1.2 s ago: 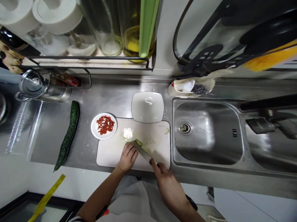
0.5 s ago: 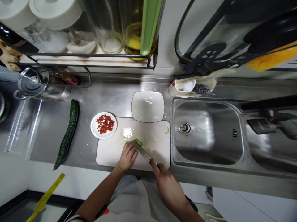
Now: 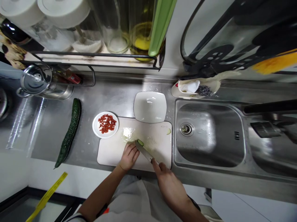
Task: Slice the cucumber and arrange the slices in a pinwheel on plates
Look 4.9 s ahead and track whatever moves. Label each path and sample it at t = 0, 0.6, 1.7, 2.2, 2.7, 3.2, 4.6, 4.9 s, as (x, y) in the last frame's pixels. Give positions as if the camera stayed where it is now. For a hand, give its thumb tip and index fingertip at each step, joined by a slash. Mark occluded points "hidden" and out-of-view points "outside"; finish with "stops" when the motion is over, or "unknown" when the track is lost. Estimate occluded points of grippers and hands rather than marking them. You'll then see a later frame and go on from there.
kitchen knife with black handle: (147, 154) (146, 153) (144, 150) (143, 148) (142, 146) (141, 144) (146, 154) (146, 154)
stack of cucumber slices: (140, 142) (140, 142) (140, 142) (140, 142) (140, 142) (140, 142) (147, 153) (146, 152)
right hand: (163, 173)/(153, 160) (162, 170)/(152, 159) (157, 166)/(150, 157) (156, 162)/(149, 155) (155, 160)/(147, 152) (152, 156)/(146, 151) (162, 172)/(154, 161) (162, 171)/(153, 161)

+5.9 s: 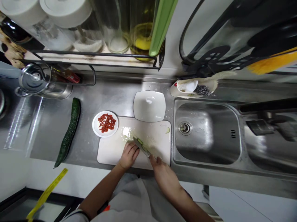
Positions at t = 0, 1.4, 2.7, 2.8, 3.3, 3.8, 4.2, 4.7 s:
right hand: (159, 165)/(151, 158) (154, 157)/(148, 153) (163, 170)/(154, 162) (162, 170)/(154, 161) (163, 169)/(153, 161) (161, 167)/(152, 160) (160, 165)/(151, 158) (158, 163)/(150, 157)

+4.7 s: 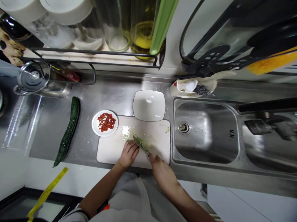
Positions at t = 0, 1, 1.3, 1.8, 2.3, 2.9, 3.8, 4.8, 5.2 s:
kitchen knife with black handle: (144, 148) (142, 144) (145, 142) (145, 152) (146, 152) (145, 151) (143, 148) (141, 145) (141, 144)
stack of cucumber slices: (143, 146) (146, 137) stops
right hand: (158, 162)/(150, 156) (153, 155)/(148, 153) (157, 156)/(151, 151) (160, 167)/(152, 160) (161, 169)/(153, 161) (160, 166)/(152, 160) (157, 161)/(150, 156) (152, 156)/(148, 154) (152, 154)/(147, 151)

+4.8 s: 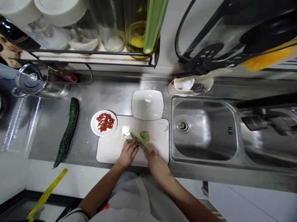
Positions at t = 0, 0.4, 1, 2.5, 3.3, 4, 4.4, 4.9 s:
kitchen knife with black handle: (141, 144) (140, 143) (145, 151) (145, 151) (143, 148) (142, 145) (141, 144) (144, 146)
right hand: (152, 154)/(147, 153) (151, 152)/(146, 150) (159, 165)/(152, 159) (160, 164)/(152, 160) (157, 160)/(150, 157) (154, 156)/(148, 155) (153, 154)/(147, 152) (158, 161)/(151, 156)

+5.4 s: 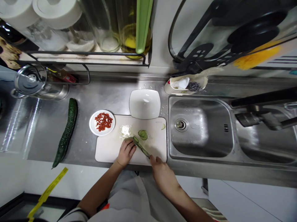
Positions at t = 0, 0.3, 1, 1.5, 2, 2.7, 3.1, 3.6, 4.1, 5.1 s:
kitchen knife with black handle: (144, 150) (144, 150) (144, 150) (142, 149) (141, 147) (140, 145) (139, 144) (142, 144) (151, 141) (146, 147)
left hand: (135, 147)/(135, 143) (135, 147)/(135, 143) (135, 147)/(136, 143) (135, 147)/(136, 143) (135, 147)/(136, 143) (135, 147)/(136, 142) (135, 147)/(136, 142) (134, 147)/(135, 142) (149, 153)/(151, 144) (135, 148)/(135, 142)
right hand: (158, 165)/(151, 160) (158, 164)/(151, 160) (158, 163)/(151, 159) (157, 161)/(150, 158) (155, 159)/(148, 156) (152, 156)/(147, 154) (151, 154)/(146, 152) (154, 155)/(150, 150) (158, 152)/(156, 144) (157, 161)/(152, 155)

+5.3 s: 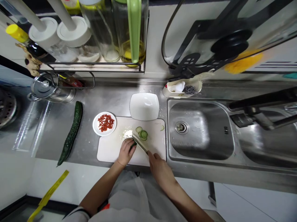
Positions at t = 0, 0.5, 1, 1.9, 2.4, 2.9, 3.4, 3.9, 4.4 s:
kitchen knife with black handle: (142, 146) (142, 150) (142, 150) (141, 148) (140, 147) (139, 146) (139, 144) (137, 142) (139, 141)
right hand: (152, 160)/(148, 152) (156, 165)/(149, 155) (156, 165)/(149, 155) (156, 161)/(148, 157) (154, 159)/(147, 155) (153, 158)/(147, 154) (151, 155)/(145, 153) (148, 152)/(143, 150) (151, 154)/(145, 151)

